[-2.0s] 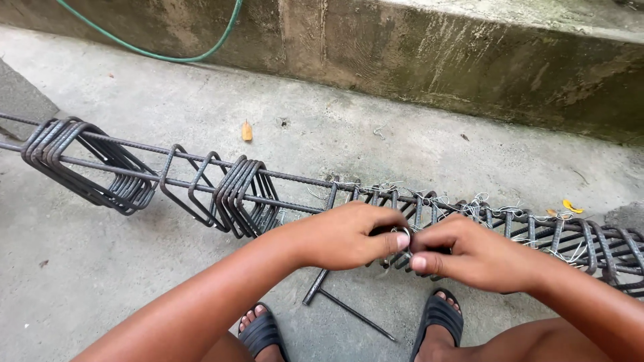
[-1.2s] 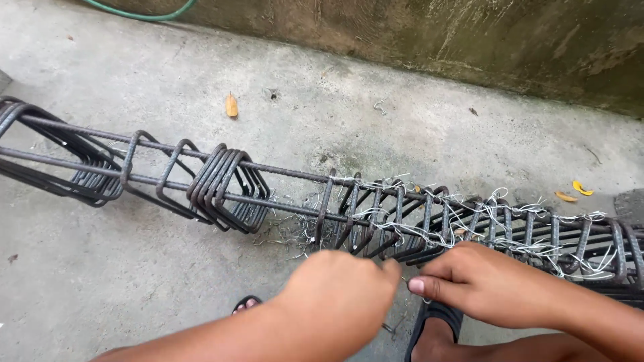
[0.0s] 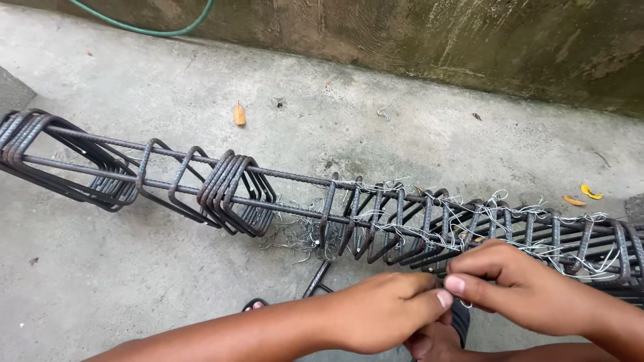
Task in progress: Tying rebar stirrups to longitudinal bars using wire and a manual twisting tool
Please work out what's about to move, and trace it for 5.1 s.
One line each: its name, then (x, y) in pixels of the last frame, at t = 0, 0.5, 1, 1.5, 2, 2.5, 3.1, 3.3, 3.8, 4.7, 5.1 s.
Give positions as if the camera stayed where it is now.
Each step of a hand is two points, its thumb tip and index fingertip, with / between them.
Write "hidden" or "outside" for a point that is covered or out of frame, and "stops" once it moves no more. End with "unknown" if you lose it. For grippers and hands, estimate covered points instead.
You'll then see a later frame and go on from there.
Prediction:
short strands of silver tie wire: (441, 282) (447, 274) (485, 309) (458, 285) (423, 275) (420, 309) (407, 290) (407, 278) (401, 276) (423, 265) (425, 285)
left hand: (441, 300)/(434, 323) (462, 293)/(458, 290) (492, 331)/(487, 332) (460, 302)/(450, 303) (429, 293)/(398, 306) (407, 327)/(376, 338) (390, 290)/(378, 294) (389, 281)/(379, 283) (404, 289)/(371, 283) (420, 272)/(395, 276) (420, 298)/(391, 300)
right hand: (451, 285)/(471, 312) (440, 234)/(439, 232) (473, 255)/(471, 257) (448, 251)/(457, 249) (426, 276)/(450, 278) (421, 338)/(456, 310) (422, 305)/(452, 318) (423, 288)/(432, 304) (415, 281)/(439, 290) (429, 284)/(455, 288) (434, 309)/(460, 312)

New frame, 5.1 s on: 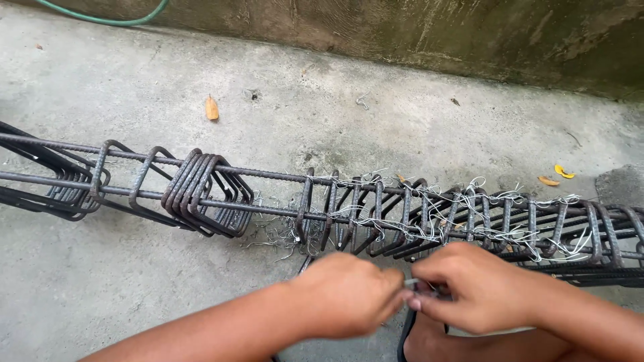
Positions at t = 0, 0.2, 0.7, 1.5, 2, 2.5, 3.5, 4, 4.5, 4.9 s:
short strands of silver tie wire: (409, 283) (405, 259) (405, 263) (422, 233) (433, 239) (435, 242) (437, 259) (427, 261) (406, 250) (383, 249)
left hand: (404, 297)/(375, 299) (389, 268)/(366, 271) (397, 271)/(387, 274) (422, 249)/(417, 262) (439, 275)/(426, 270) (439, 266)/(422, 274) (429, 272)/(415, 268) (411, 267)/(400, 267) (383, 251)/(368, 252) (366, 254)/(341, 254)
right hand: (418, 306)/(444, 307) (436, 267)/(421, 255) (426, 262)/(433, 259) (424, 214)/(441, 239) (436, 222)/(465, 250) (438, 224)/(460, 246) (458, 259)/(462, 262) (444, 271)/(446, 271) (435, 255)/(418, 265) (409, 256)/(404, 266)

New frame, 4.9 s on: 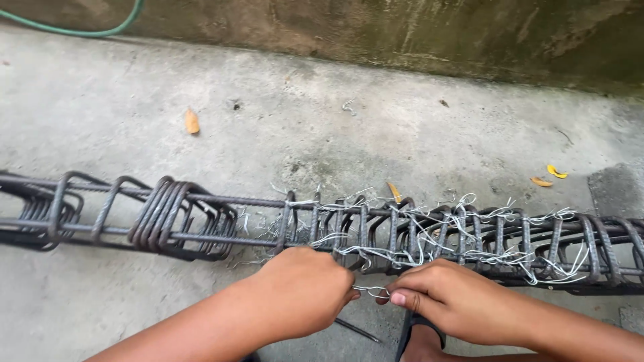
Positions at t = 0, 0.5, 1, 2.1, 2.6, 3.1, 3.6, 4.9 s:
short strands of silver tie wire: (370, 291) (337, 328) (308, 298) (363, 356) (332, 339) (337, 281) (318, 252) (343, 317)
left hand: (352, 298)/(325, 297) (294, 345)/(289, 345) (278, 351)/(270, 295) outside/(337, 360) outside (314, 327)/(327, 310) (300, 275)/(294, 275) (335, 338)/(330, 338)
right hand: (398, 299)/(394, 307) (365, 337)/(362, 344) (354, 302)/(364, 315) outside/(407, 358) (404, 313)/(392, 308) (342, 286)/(340, 272) (333, 256)/(326, 264) (430, 321)/(392, 319)

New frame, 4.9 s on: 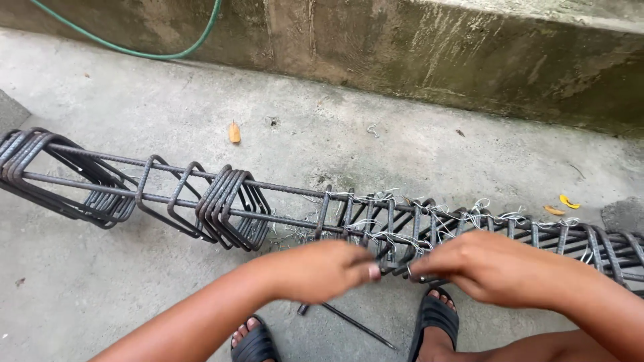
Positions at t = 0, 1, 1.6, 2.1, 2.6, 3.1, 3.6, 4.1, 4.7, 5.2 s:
T-shaped metal twisting tool: (345, 318) (345, 318) (334, 303) (336, 303) (353, 288) (369, 285) (349, 282) (348, 276) (339, 284) (343, 290)
short strands of silver tie wire: (382, 255) (250, 267) (263, 301) (259, 294) (286, 298) (307, 305) (319, 290) (324, 286) (324, 290) (325, 291)
left hand: (377, 265)/(368, 278) (237, 275)/(235, 274) (263, 300)/(259, 317) (255, 295)/(260, 299) (285, 300)/(281, 312) (305, 306)/(302, 312) (314, 295)/(309, 299) (313, 298)/(313, 297) (316, 305)/(316, 306) (317, 305)/(319, 308)
right hand: (453, 271)/(420, 271) (409, 336)/(408, 320) (355, 325)/(353, 308) (358, 321)/(357, 310) (368, 300)/(374, 304) (377, 297)/(388, 311) (362, 297)/(369, 312) (361, 292)/(365, 305) (352, 300)/(361, 311) (355, 306)/(363, 319)

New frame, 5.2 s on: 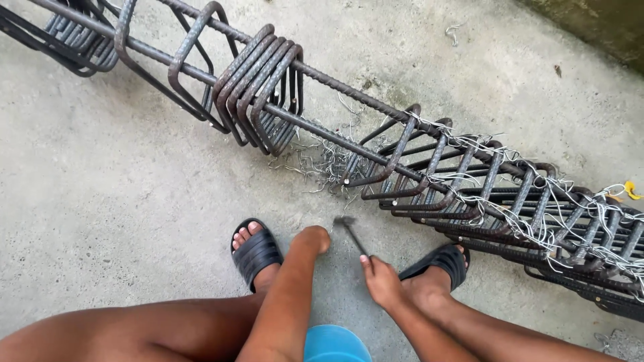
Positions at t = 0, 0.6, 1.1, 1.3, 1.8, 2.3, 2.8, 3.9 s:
T-shaped metal twisting tool: (356, 240) (358, 241) (355, 240) (354, 238) (388, 231) (388, 225) (377, 216) (369, 240)
short strands of silver tie wire: (332, 229) (333, 230) (333, 231) (334, 231) (352, 237) (344, 208) (347, 262) (344, 232)
left hand: (319, 242)/(320, 243) (321, 243)/(321, 245) (322, 242)/(322, 244) (321, 243)/(320, 246) (346, 268)/(336, 266) (347, 238)/(347, 239) (351, 272)/(335, 262) (344, 235)/(336, 235)
right hand: (364, 260)/(367, 272) (364, 259)/(367, 275) (362, 258)/(366, 271) (363, 256)/(369, 272) (390, 249)/(386, 265) (389, 243)/(389, 262) (382, 237)/(379, 251) (376, 260)/(379, 272)

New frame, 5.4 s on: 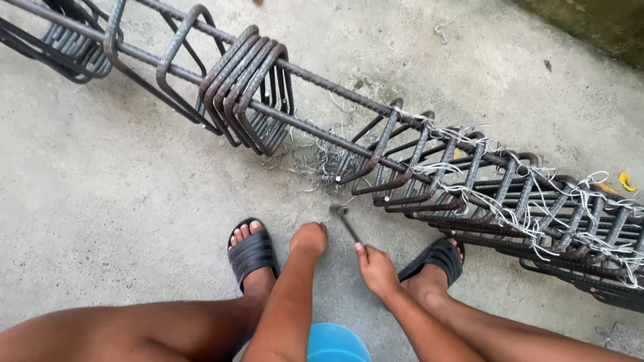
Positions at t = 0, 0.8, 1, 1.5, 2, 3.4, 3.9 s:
T-shaped metal twisting tool: (351, 230) (347, 231) (354, 233) (373, 223) (344, 252) outside outside
short strands of silver tie wire: (328, 219) (312, 223) (321, 224) (319, 212) (309, 229) outside outside
left hand: (321, 224)/(316, 237) (308, 230)/(305, 231) (315, 228)/(316, 236) (301, 221)/(300, 221) (299, 238)/(289, 244) outside unknown
right hand: (359, 247)/(362, 264) (356, 247)/(362, 266) (360, 249)/(364, 268) (377, 245)/(378, 256) (327, 264)/(323, 237) outside outside

